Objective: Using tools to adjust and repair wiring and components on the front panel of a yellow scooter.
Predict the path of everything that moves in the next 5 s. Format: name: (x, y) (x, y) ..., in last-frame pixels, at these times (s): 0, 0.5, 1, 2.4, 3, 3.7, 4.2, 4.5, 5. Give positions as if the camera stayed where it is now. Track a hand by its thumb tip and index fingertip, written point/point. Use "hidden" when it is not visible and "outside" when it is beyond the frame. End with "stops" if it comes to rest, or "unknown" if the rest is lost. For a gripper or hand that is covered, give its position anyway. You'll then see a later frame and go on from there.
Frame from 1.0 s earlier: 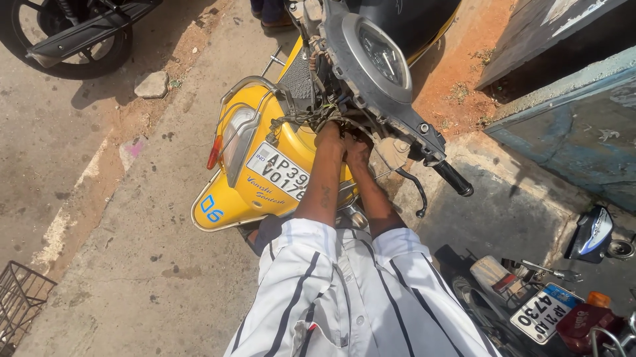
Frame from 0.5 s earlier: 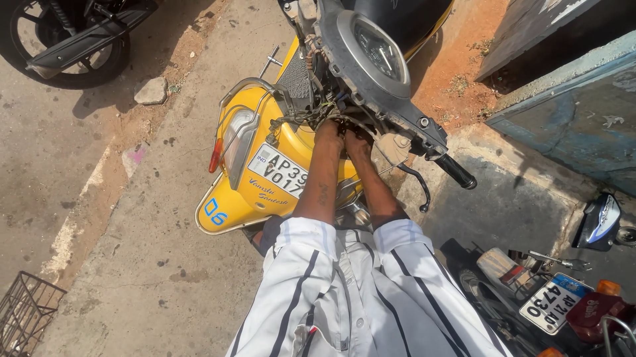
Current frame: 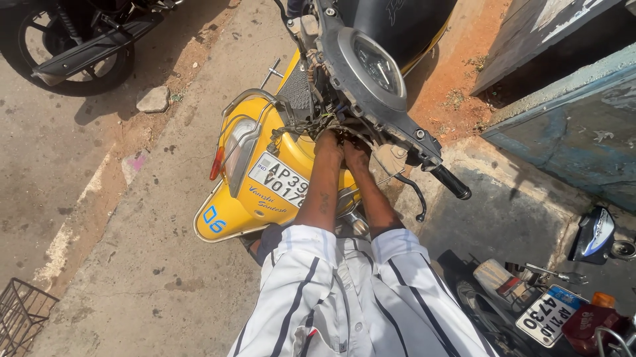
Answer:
right hand: (346, 135)/(354, 134) (344, 140)/(348, 135) (341, 138)/(347, 137) (341, 137)/(348, 136) (341, 137)/(347, 136) (337, 147)/(341, 139) (338, 143)/(340, 138) (338, 142)/(341, 141) (341, 140)/(346, 134)

